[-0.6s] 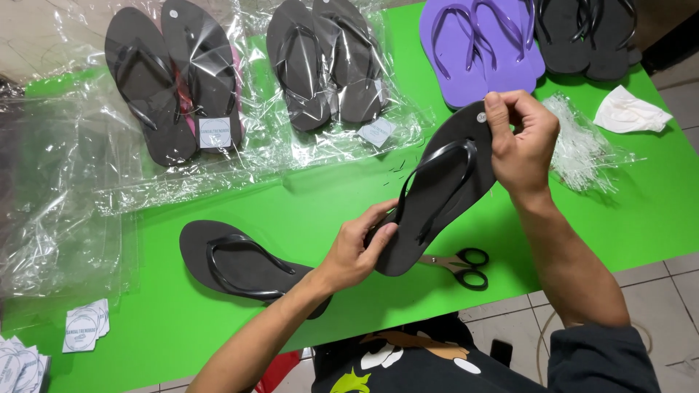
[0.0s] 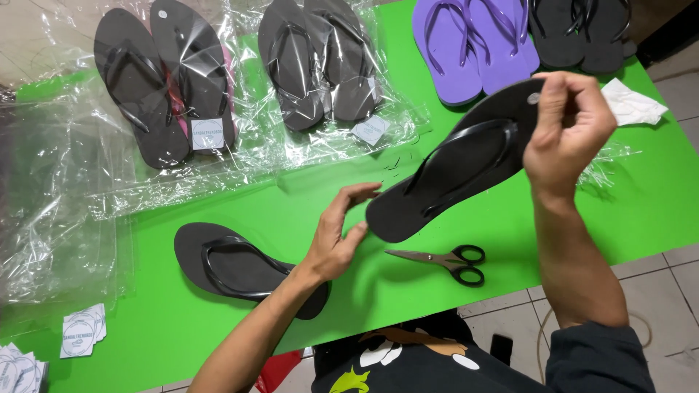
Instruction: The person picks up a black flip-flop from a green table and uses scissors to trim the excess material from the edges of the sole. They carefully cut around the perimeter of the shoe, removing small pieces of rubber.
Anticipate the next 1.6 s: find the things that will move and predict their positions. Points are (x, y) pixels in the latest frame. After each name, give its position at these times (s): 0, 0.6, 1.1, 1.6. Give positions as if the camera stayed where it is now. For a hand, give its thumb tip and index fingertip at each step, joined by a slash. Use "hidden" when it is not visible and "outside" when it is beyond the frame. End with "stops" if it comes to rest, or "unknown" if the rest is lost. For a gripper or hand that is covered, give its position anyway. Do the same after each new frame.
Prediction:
black flip-flop with round sticker: (459, 162) (433, 193) (371, 164) (344, 154)
left hand: (366, 226)/(377, 188) (395, 236)/(408, 204) (356, 195)/(370, 194) (338, 183)/(345, 175)
right hand: (556, 75)/(542, 81) (469, 97)/(469, 98) (401, 235)/(380, 197) (393, 290)/(366, 294)

